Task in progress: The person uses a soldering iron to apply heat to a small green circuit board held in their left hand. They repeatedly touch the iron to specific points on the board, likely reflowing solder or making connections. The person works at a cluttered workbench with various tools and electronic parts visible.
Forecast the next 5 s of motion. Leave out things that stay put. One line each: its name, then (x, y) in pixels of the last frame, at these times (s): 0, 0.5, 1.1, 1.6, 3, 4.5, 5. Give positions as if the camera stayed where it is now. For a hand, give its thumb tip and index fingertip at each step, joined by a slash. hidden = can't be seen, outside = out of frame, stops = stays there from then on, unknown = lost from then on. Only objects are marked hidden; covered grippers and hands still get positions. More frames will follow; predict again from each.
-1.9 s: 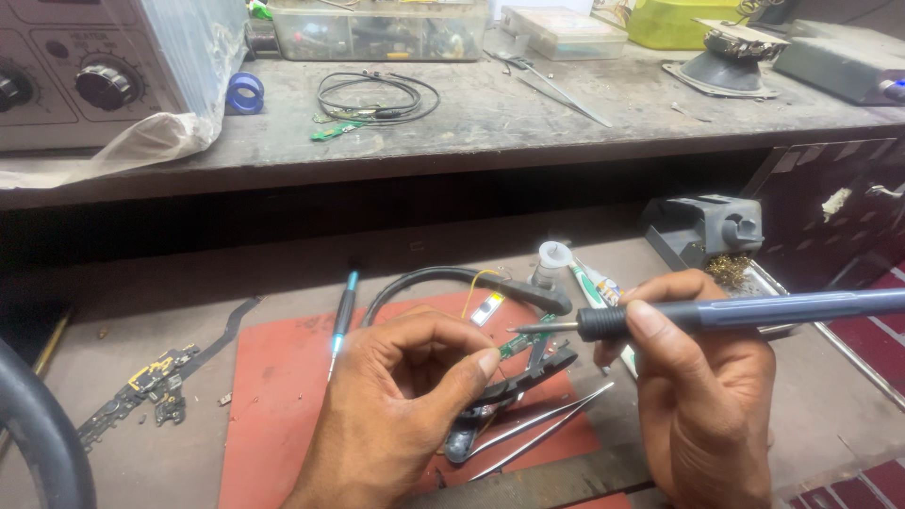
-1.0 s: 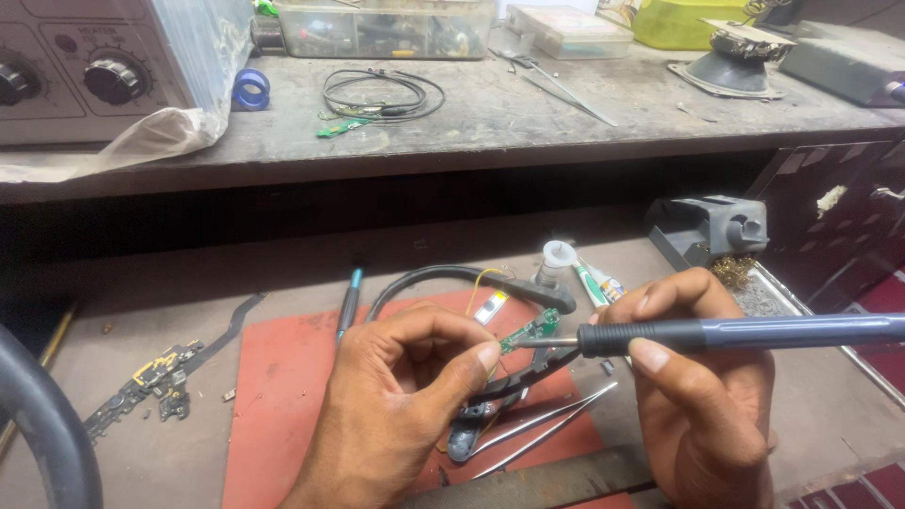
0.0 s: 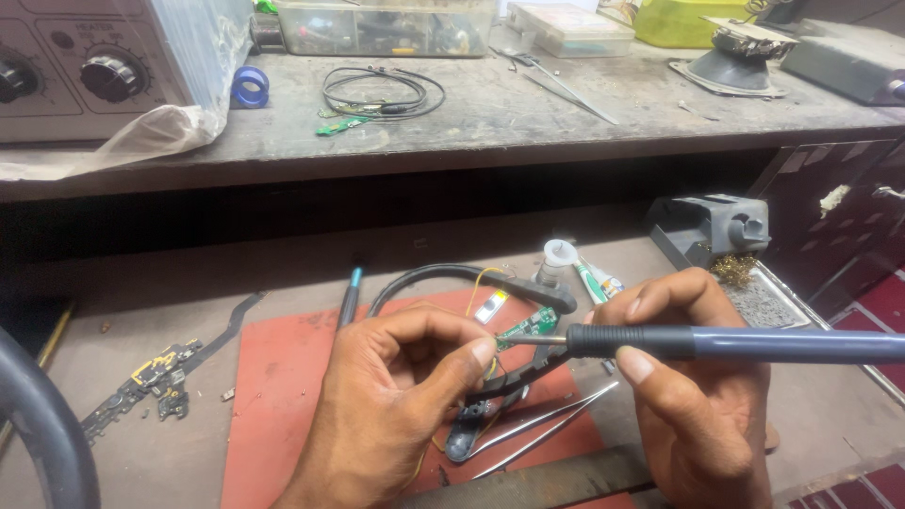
blue-handled soldering iron: (704, 344) (706, 341) (703, 343) (701, 342) (703, 342) (715, 349) (685, 364)
small green circuit board: (526, 328) (524, 323) (525, 325) (527, 323) (527, 324) (534, 335) (542, 350)
left hand: (489, 353)/(496, 352) (485, 351)/(489, 351) (488, 351)/(493, 350) (487, 351)/(493, 350) (487, 352)/(493, 350) (495, 359)/(502, 355) (507, 369)/(513, 374)
right hand: (638, 365)/(640, 311) (640, 359)/(644, 310) (637, 363)/(640, 310) (636, 362)/(639, 308) (644, 361)/(642, 309) (644, 327)/(633, 283) (570, 346)/(593, 296)

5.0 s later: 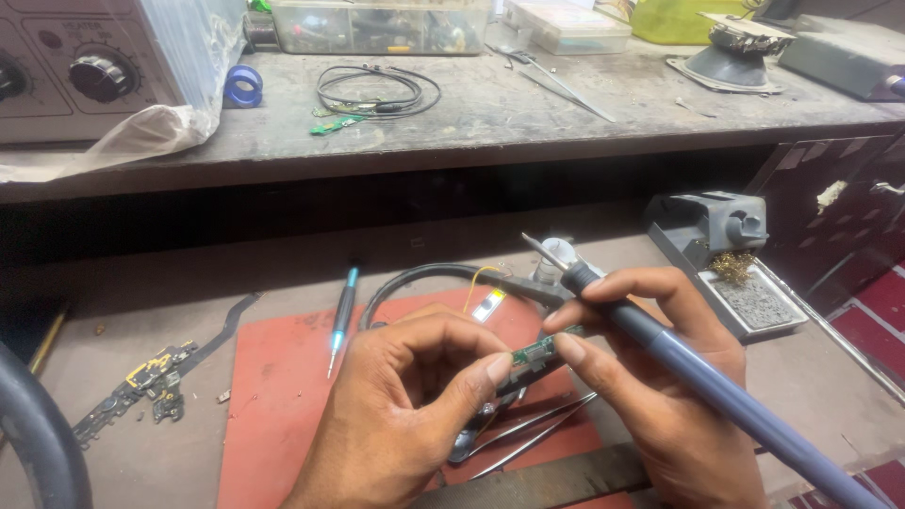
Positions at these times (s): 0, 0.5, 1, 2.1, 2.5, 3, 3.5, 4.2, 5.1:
small green circuit board: (540, 349) (541, 348) (551, 341) (547, 344) (547, 347) (543, 351) (542, 356) (557, 354) (567, 358)
left hand: (504, 369)/(511, 374) (500, 368)/(508, 365) (484, 345)/(502, 328) (501, 370)/(509, 346) (504, 377)/(506, 355) (504, 373)/(509, 361) (510, 383)/(512, 370) (513, 384)/(520, 376) (513, 396)/(529, 387)
right hand: (569, 345)/(591, 295) (571, 340)/(597, 294) (576, 336)/(602, 288) (575, 339)/(602, 292) (575, 339)/(602, 291) (573, 343)/(598, 294) (567, 349)/(589, 298) (539, 375)/(562, 304) (545, 378)/(566, 305)

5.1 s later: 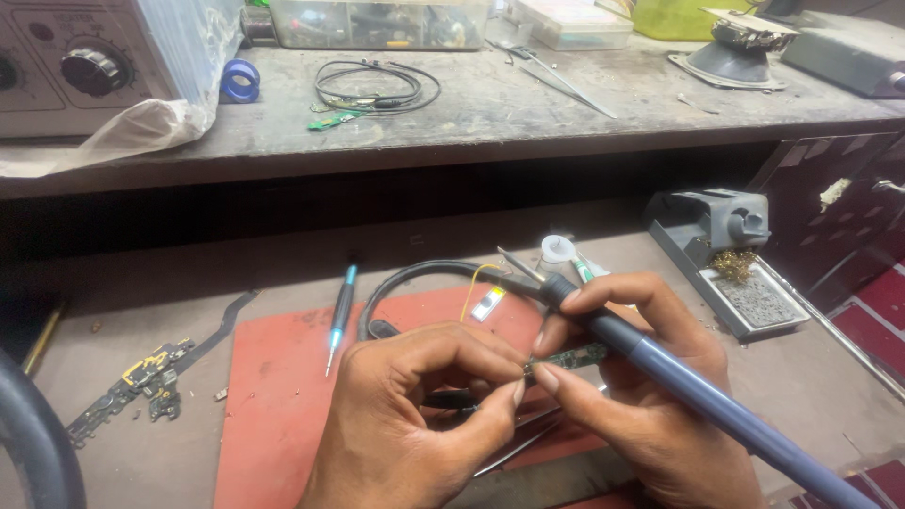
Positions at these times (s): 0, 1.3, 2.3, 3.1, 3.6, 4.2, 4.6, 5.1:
blue-handled soldering iron: (669, 372) (665, 373) (671, 375) (669, 377) (667, 378) (666, 376) (666, 376) (712, 366)
small green circuit board: (567, 359) (559, 357) (566, 360) (563, 360) (560, 359) (561, 357) (561, 357) (537, 347)
left hand: (513, 397)/(529, 388) (511, 389)/(519, 379) (514, 393)/(524, 386) (514, 386)/(527, 380) (510, 382)/(516, 385) (515, 385)/(527, 387) (515, 385)/(527, 385) (495, 371)/(502, 369)
right hand: (545, 379)/(567, 306) (545, 376)/(565, 315) (548, 377)/(570, 313) (545, 377)/(568, 316) (550, 374)/(566, 319) (547, 379)/(567, 319) (542, 376)/(564, 316) (646, 318)/(623, 288)

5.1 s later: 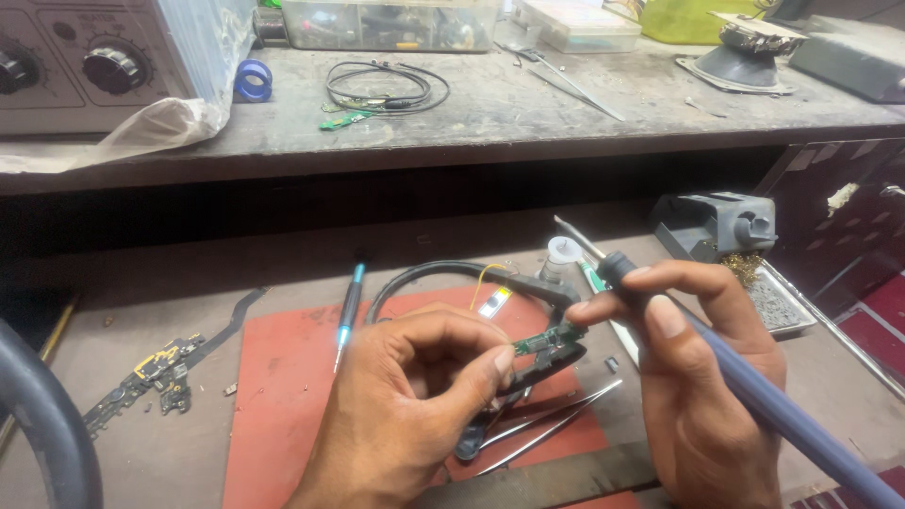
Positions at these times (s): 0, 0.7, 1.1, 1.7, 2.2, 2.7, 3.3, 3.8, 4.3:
blue-handled soldering iron: (721, 359) (732, 360) (727, 371) (704, 362) (701, 346) (698, 344) (695, 344) (690, 364) (702, 350)
small green circuit board: (546, 339) (526, 312) (518, 308) (516, 305) (518, 304) (520, 303) (515, 302) (505, 303) (515, 302)
left hand: (503, 363)/(511, 362) (487, 343)/(493, 338) (482, 339)/(489, 334) stops
right hand: (656, 311)/(632, 282) (704, 324)/(660, 312) (657, 328)/(635, 333) (604, 349)/(610, 314) (608, 346)/(608, 319) (602, 346)/(601, 319) (602, 349)/(600, 318) (588, 365)/(591, 336) (605, 350)/(610, 323)

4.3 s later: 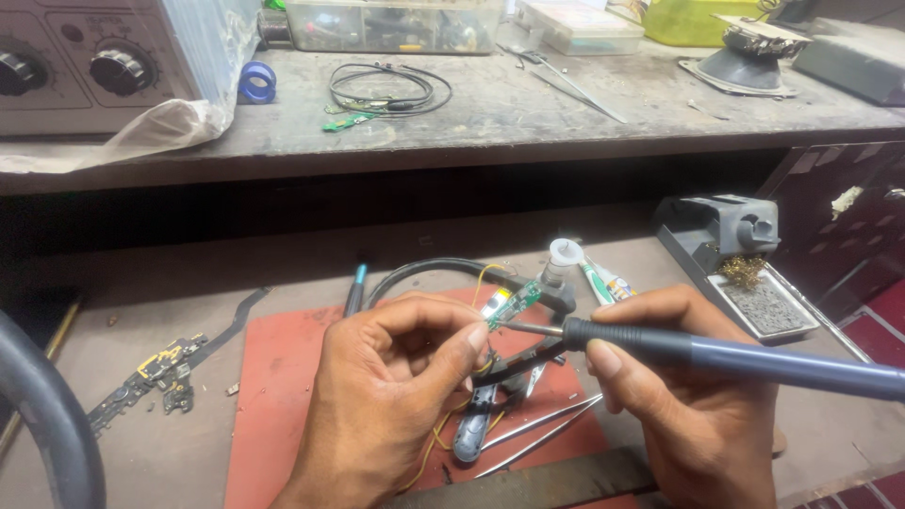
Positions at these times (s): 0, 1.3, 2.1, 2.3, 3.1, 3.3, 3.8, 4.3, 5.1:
blue-handled soldering iron: (701, 352) (705, 348) (704, 349) (702, 349) (693, 382) (690, 387) (688, 408) (712, 387) (700, 386)
right hand: (605, 352)/(609, 325) (610, 344)/(611, 319) (610, 344)/(612, 320) (609, 348)/(611, 320) (595, 368)/(598, 337) (592, 374)/(594, 341) (591, 386)/(596, 350) (614, 360)/(614, 331) (602, 362)/(601, 336)

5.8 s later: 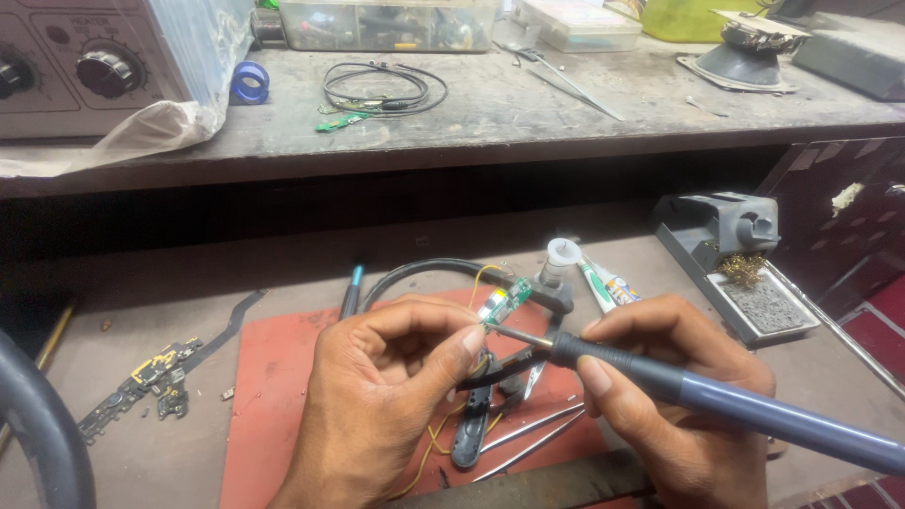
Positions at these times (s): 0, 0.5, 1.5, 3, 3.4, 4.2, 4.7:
blue-handled soldering iron: (692, 392) (707, 390) (711, 386) (720, 378) (721, 375) (729, 382) (729, 381)
small green circuit board: (508, 304) (509, 303) (509, 307) (510, 329) (513, 332) (514, 337) (513, 339)
left hand: (477, 340)/(482, 332) (474, 341)/(479, 333) (475, 341)/(486, 335) (481, 361)/(483, 353) (484, 363)/(486, 355) stops
right hand: (594, 368)/(594, 344) (610, 364)/(607, 336) (629, 359)/(620, 335) (641, 348)/(638, 345) stops

